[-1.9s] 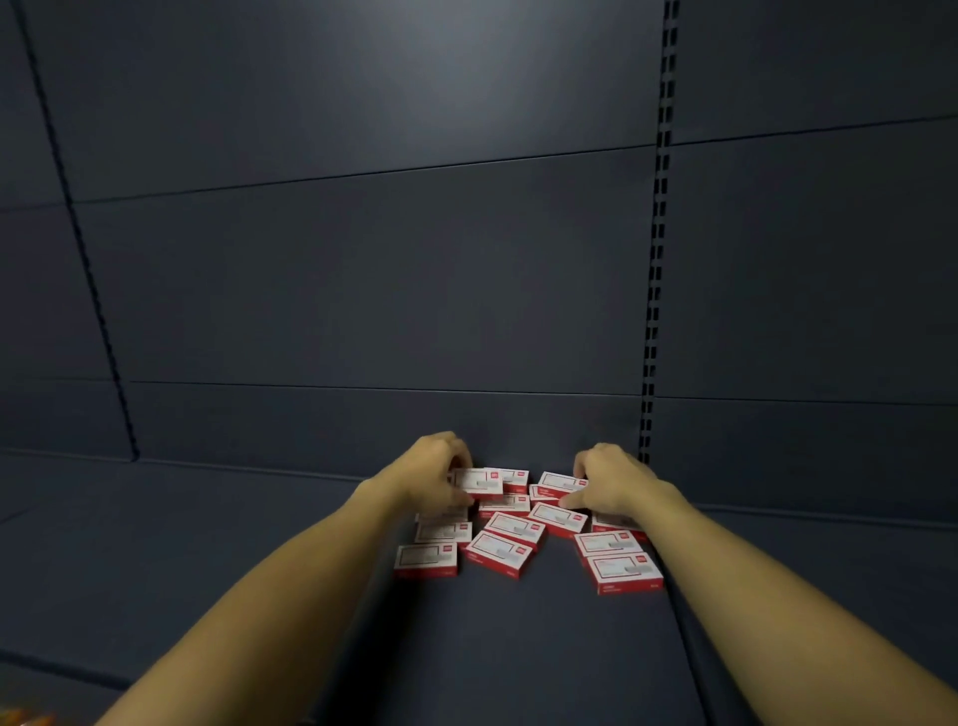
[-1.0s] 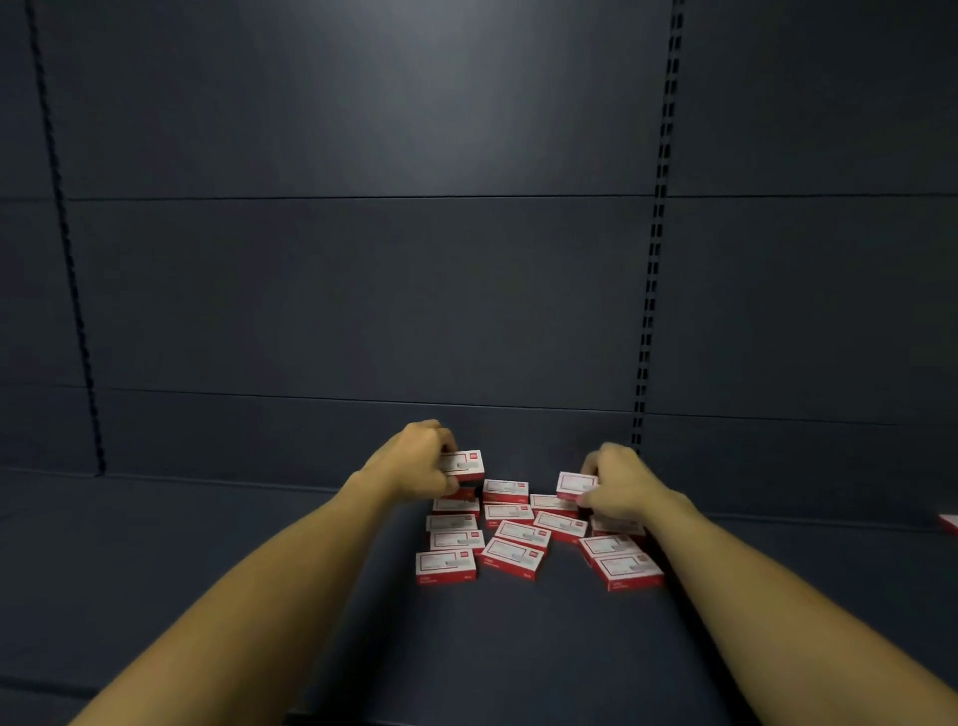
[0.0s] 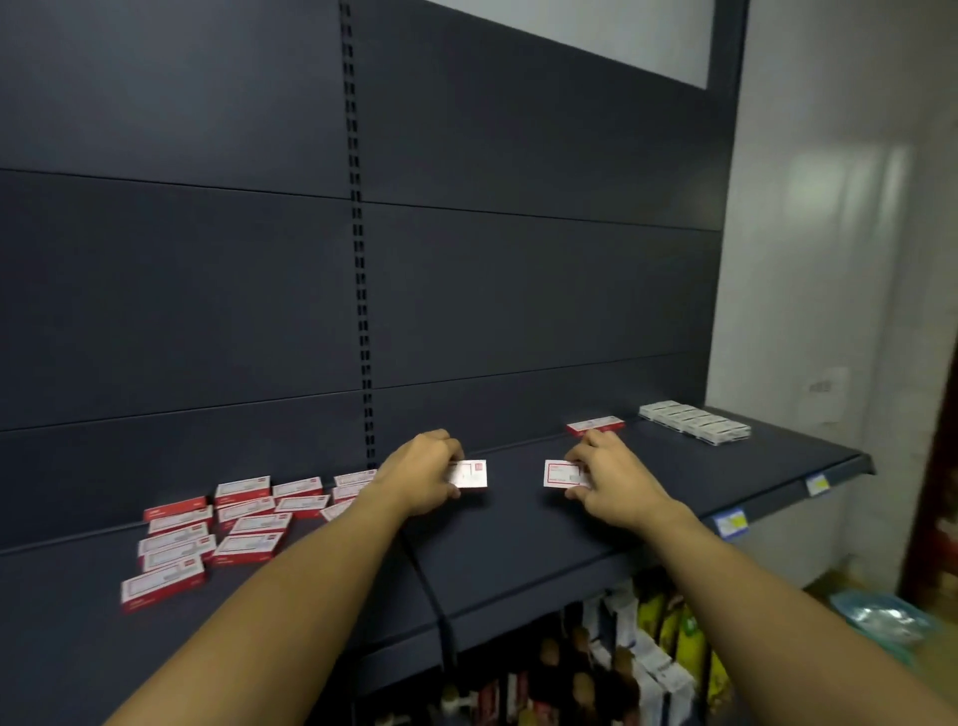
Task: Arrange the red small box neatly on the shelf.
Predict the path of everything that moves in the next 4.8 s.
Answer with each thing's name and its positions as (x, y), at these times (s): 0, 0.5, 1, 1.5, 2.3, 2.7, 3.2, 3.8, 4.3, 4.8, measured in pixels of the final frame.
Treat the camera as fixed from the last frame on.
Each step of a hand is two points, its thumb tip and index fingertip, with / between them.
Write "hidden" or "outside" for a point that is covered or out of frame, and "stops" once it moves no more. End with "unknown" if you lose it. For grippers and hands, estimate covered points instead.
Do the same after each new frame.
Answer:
small red and white box: (467, 475) (589, 467) (669, 474) (651, 438) (606, 427) (594, 431) stops
small red and white box: (563, 475) (731, 482) (818, 478) (767, 428) (684, 415) (652, 407) (639, 409) (639, 418) stops
left hand: (461, 492)/(459, 462) (590, 483)/(583, 455) (678, 486)/(666, 458) (658, 443)/(649, 423) (613, 429)/(607, 413) (602, 433)/(596, 415) (606, 435)/(599, 421) stops
right hand: (564, 491)/(566, 462) (721, 500)/(720, 465) (808, 495)/(802, 465) (759, 439)/(756, 414) (672, 428)/(665, 413) (639, 426)/(630, 408) (624, 423)/(615, 406) (623, 433)/(612, 417) stops

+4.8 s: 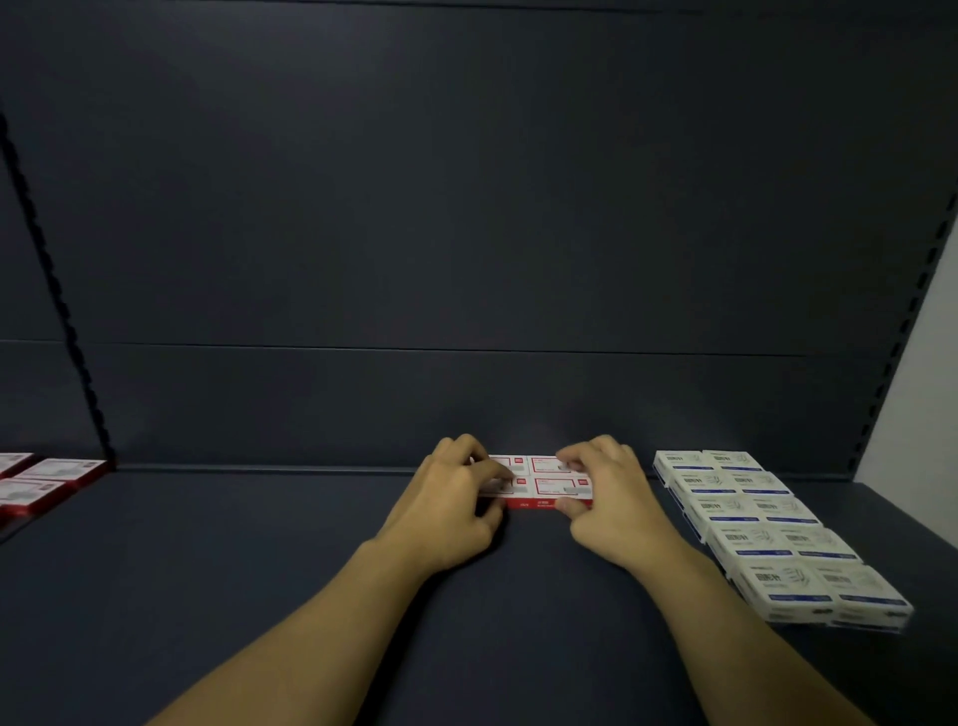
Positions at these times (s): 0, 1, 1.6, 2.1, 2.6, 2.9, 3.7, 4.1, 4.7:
left hand: (501, 499)/(512, 467) outside outside outside outside outside outside outside outside
right hand: (559, 502)/(556, 455) (263, 554)/(272, 524) outside outside outside outside outside outside outside

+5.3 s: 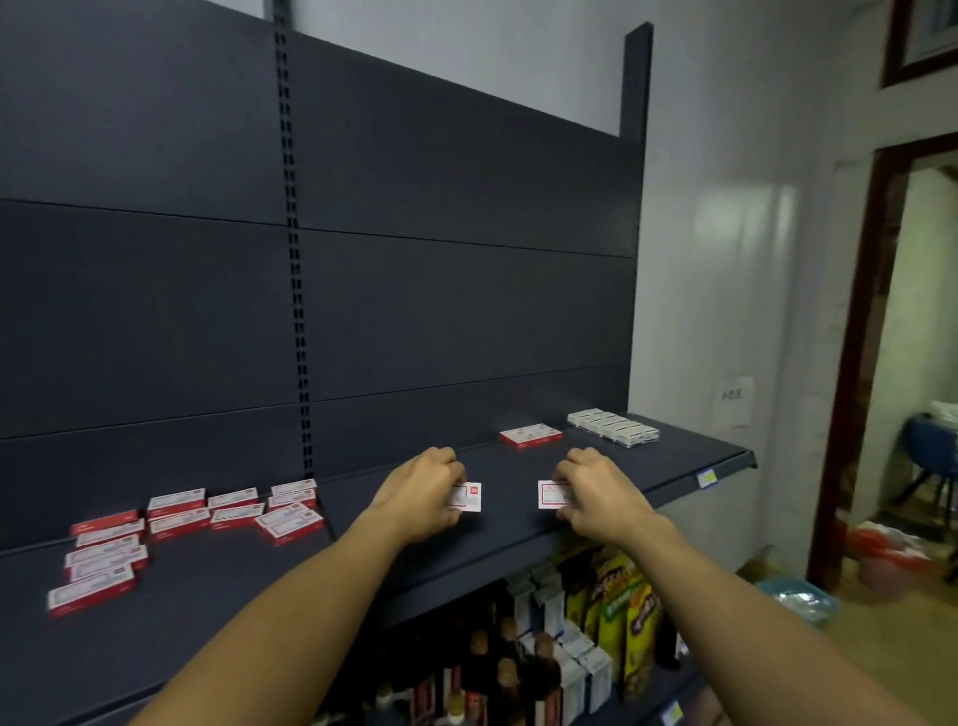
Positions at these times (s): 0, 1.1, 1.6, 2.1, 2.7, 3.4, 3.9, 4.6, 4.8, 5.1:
small red and white box: (464, 497) (564, 441) (540, 419) (533, 437) (543, 438) stops
small red and white box: (555, 494) (628, 439) (598, 414) (574, 430) (564, 433) (566, 433) (565, 435) (566, 434) stops
left hand: (459, 502)/(461, 480) (560, 445)/(558, 428) (539, 425)/(536, 409) (531, 439)/(526, 432) (544, 443)/(538, 431) (551, 441)/(541, 429) (551, 442)/(540, 431) (550, 444)/(539, 438) (553, 446)/(541, 437) (517, 447)/(504, 436)
right hand: (556, 506)/(554, 479) (628, 447)/(625, 428) (596, 423)/(593, 405) (571, 437)/(564, 422) (560, 444)/(552, 428) (559, 444)/(552, 429) (558, 445)/(548, 431) (556, 446)/(550, 437) (564, 444)/(554, 434) (563, 443)/(548, 428)

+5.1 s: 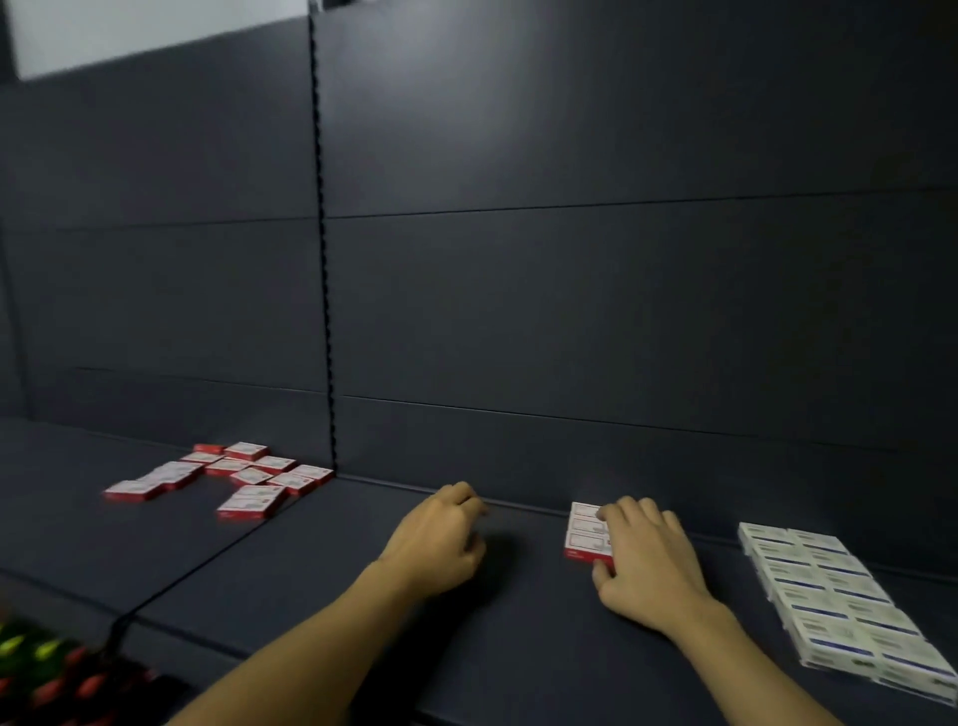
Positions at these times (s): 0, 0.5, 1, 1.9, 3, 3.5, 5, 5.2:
small red and white box: (133, 488) (133, 488) (133, 488) (133, 488) (108, 488) (52, 467) (217, 478) (246, 501)
small red and white box: (162, 477) (162, 477) (162, 477) (162, 477) (162, 477) (151, 479) (263, 518) (307, 561)
left hand: (480, 532)/(487, 505) (246, 523)/(255, 507) (53, 527)/(72, 500) (20, 515)/(45, 495) (82, 494)/(105, 477) (23, 478)/(45, 460) (184, 489)/(213, 464) (208, 511)/(239, 488)
right hand: (596, 566)/(600, 526) (420, 539)/(439, 503) (221, 517)/(256, 480) (167, 498)/(194, 475) (141, 488)/(156, 468) (121, 492)/(141, 480) (225, 529)/(251, 510) (264, 577)/(300, 552)

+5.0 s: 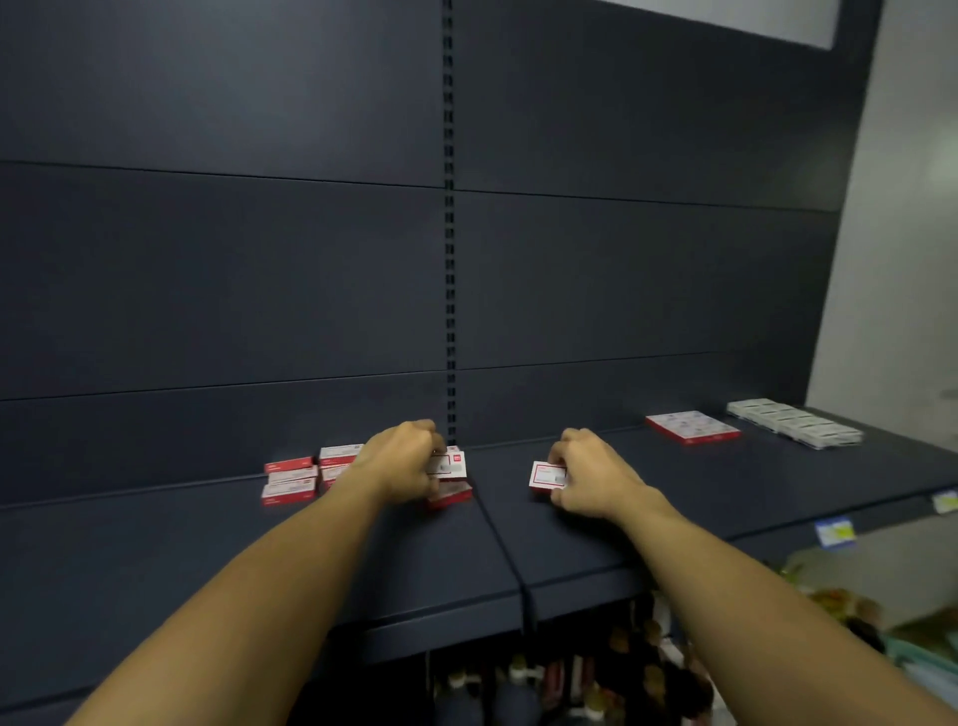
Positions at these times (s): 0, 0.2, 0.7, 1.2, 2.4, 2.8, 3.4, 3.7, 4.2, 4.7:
small red and white box: (448, 466) (518, 469) (668, 468) (748, 458) (719, 425) (728, 441) stops
small red and white box: (548, 476) (631, 486) (787, 497) (842, 472) (766, 434) (755, 438) (752, 437) (749, 438) (744, 440) (764, 437)
left hand: (441, 481)/(443, 452) (507, 484)/(511, 459) (661, 483)/(658, 457) (745, 470)/(738, 447) (710, 433)/(704, 415) (722, 449)/(716, 432) (726, 448)/(716, 435) (727, 448)/(715, 434) (728, 449)/(716, 435) (720, 446)/(699, 427)
right hand: (549, 489)/(552, 468) (634, 501)/(637, 477) (798, 515)/(788, 487) (859, 485)/(841, 457) (773, 441)/(758, 421) (765, 448)/(747, 424) (758, 444)/(740, 421) (753, 446)/(735, 424) (748, 446)/(726, 430) (760, 443)/(740, 404)

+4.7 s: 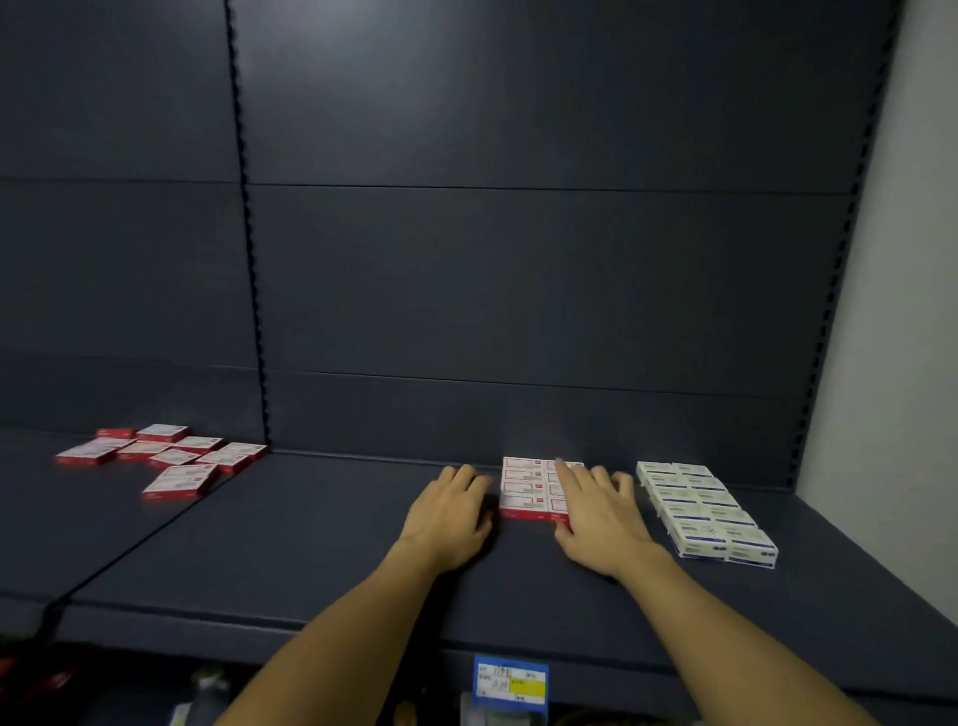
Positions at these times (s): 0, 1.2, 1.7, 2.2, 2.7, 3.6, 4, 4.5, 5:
small red and white box: (85, 452) (85, 452) (85, 452) (85, 452) (85, 452) (43, 459) (9, 450) (3, 419) (28, 419)
left hand: (490, 509)/(489, 479) outside outside outside (37, 458)/(58, 448) outside/(20, 450) outside outside outside/(4, 409)
right hand: (558, 518)/(561, 460) (187, 535)/(209, 503) (80, 535)/(106, 505) (127, 448)/(147, 428) (170, 435)/(181, 418) (102, 434)/(116, 424) (90, 437)/(110, 428) (80, 439)/(107, 426) (90, 435)/(101, 423)

